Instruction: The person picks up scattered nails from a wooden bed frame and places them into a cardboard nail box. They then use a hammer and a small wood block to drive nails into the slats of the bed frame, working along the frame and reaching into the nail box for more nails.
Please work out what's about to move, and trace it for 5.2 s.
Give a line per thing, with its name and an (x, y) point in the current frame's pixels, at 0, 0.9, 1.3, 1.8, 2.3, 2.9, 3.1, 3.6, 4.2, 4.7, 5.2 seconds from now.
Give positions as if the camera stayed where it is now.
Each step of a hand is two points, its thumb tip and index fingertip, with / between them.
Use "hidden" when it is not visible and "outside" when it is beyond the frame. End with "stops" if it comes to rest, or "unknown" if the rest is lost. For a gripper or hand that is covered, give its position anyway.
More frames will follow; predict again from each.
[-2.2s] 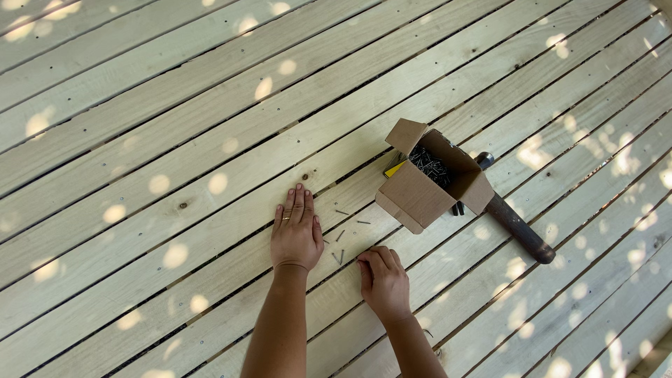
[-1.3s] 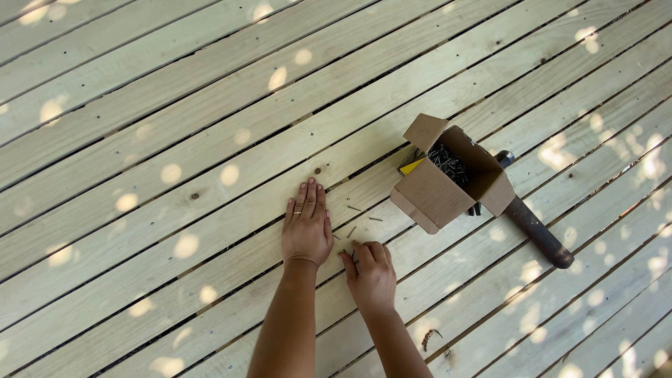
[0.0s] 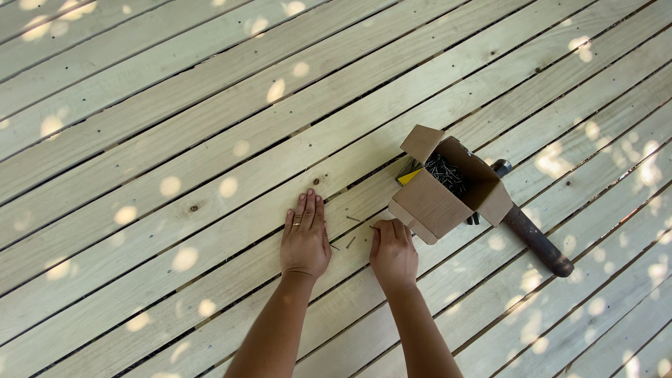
small nail: (335, 248) (335, 248) (335, 248) (335, 248) (335, 248) (335, 248) (335, 248) (335, 248) (335, 248) (335, 248) (436, 237)
left hand: (322, 224)/(318, 197) (325, 225)/(321, 194) (329, 227)/(323, 195) (333, 244)/(327, 210) (331, 264)/(328, 221) (345, 236)/(339, 196) (347, 235)/(339, 198) (359, 222)/(352, 190) (354, 229)/(348, 198) (340, 220)/(336, 189) (338, 215)/(334, 187)
right hand: (376, 229)/(377, 227) (361, 236)/(368, 222) (365, 235)/(375, 219) (353, 272)/(370, 279) (529, 213)/(542, 212) (552, 173)/(561, 159) (391, 261)/(390, 236) (381, 261)/(381, 231) (396, 257)/(390, 241) (374, 248)/(375, 235) (357, 246)/(356, 244)

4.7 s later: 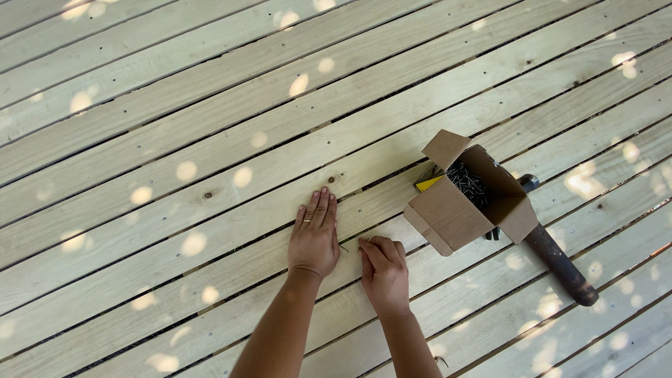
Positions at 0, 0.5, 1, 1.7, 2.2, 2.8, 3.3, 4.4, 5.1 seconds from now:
small nail: (344, 249) (423, 244) (548, 237) hidden hidden hidden hidden hidden hidden
small nail: hidden hidden hidden hidden hidden hidden hidden (488, 269) (489, 252)
left hand: (333, 223)/(332, 195) (331, 219)/(330, 193) (345, 241)/(344, 213) (328, 178)/(327, 143) (319, 202)/(319, 172) (357, 220)/(355, 192) (368, 216)/(366, 189) (382, 221)/(380, 192) (385, 222)/(383, 193)
right hand: (359, 251)/(360, 240) (345, 248)/(343, 246) (565, 252)/(563, 255) (354, 149)/(357, 136) (352, 269)/(367, 232) (428, 276)/(446, 250) (451, 254)/(453, 247) (492, 275)/(498, 274) (496, 255)/(501, 254)

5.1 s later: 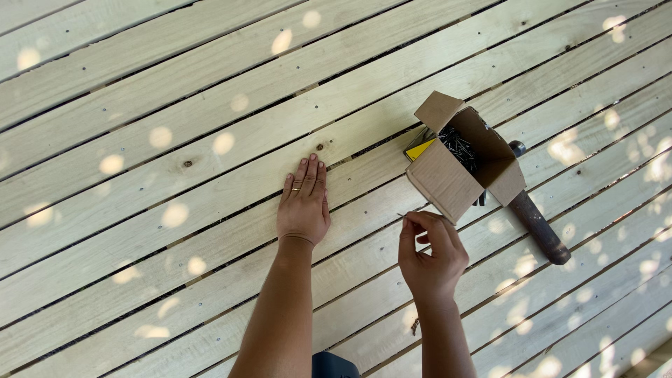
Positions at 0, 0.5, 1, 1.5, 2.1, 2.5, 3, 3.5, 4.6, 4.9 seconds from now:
small nail: (402, 215) (455, 171) hidden hidden hidden hidden hidden hidden hidden hidden
small nail: hidden hidden hidden hidden hidden (368, 131) (331, 165) hidden hidden hidden
right hand: (409, 218)/(411, 217) (455, 175)/(458, 166) (336, 179)/(334, 163) (344, 186)/(341, 168) (464, 151)/(463, 134) (380, 137)/(378, 133) (344, 162)/(346, 163) (384, 177)/(386, 179) (389, 220)/(394, 226) (387, 226)/(390, 234)

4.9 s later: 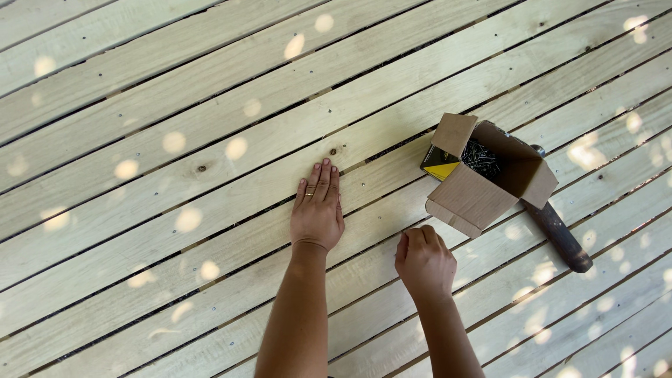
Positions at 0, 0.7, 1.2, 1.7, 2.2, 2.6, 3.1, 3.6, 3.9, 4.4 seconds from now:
cardboard nail box: (485, 174) (485, 174) (485, 174) (485, 174) (485, 174) (485, 174) (450, 213) (454, 217) (465, 317) (486, 355)
small nail: hidden (439, 249) (455, 267) hidden hidden hidden (492, 366) (528, 377) hidden hidden
left hand: (337, 197)/(333, 169) (334, 193)/(331, 165) (332, 185)/(331, 157) (314, 213)/(310, 178) (419, 348)/(418, 310) (435, 262)/(446, 234) (472, 248)/(469, 246) (463, 266)/(457, 259) (468, 354)/(476, 355) outside
right hand: (406, 235)/(408, 243) (439, 250)/(439, 251) (462, 266)/(463, 264) outside outside outside (493, 377)/(490, 373) outside (517, 360)/(520, 354) (514, 363)/(519, 354)

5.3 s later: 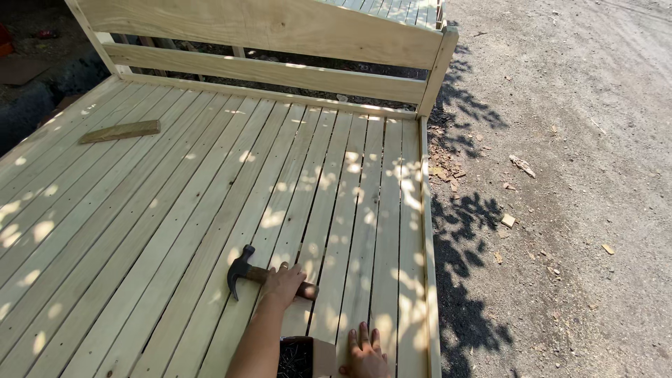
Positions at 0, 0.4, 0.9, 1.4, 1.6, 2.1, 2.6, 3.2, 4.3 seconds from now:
wooden-handled claw hammer: (262, 276) (332, 305) (436, 329) (472, 258) (484, 216) (546, 111) outside outside outside
left hand: (295, 296)/(301, 276) (341, 340)/(358, 324) (413, 366)/(418, 339) (441, 298)/(429, 275) (460, 235)/(442, 217) (513, 95)/(503, 89) outside/(512, 2) outside outside
right hand: (340, 372)/(351, 327) (343, 368)/(353, 357) (434, 351)/(432, 329) (487, 276)/(486, 253) (497, 217)/(489, 204) (578, 105)/(566, 107) outside outside outside

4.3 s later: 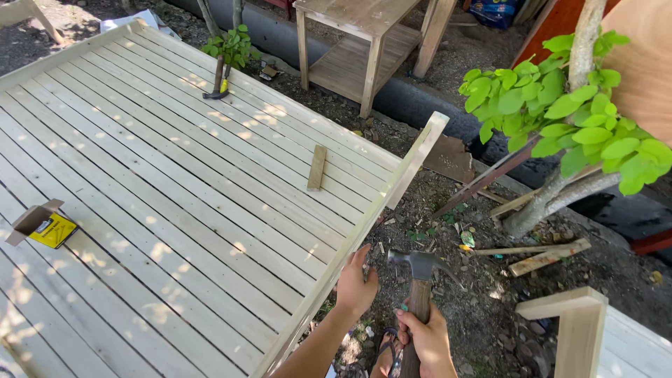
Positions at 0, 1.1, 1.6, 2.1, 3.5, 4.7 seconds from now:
wooden-handled claw hammer: (419, 301) (373, 125) (370, 145) (370, 117) (210, 268) outside
small wood block: (317, 167) (317, 167) (327, 177) (334, 174) (156, 354) (78, 369)
left hand: (371, 270)/(368, 246) (344, 133)/(340, 130) (329, 147)/(309, 139) (349, 121)/(341, 133) (175, 351)/outside outside
right hand: (400, 311)/(406, 304) (368, 129)/(370, 132) (364, 151)/(367, 154) (364, 125)/(367, 127) (201, 277)/(207, 281) outside

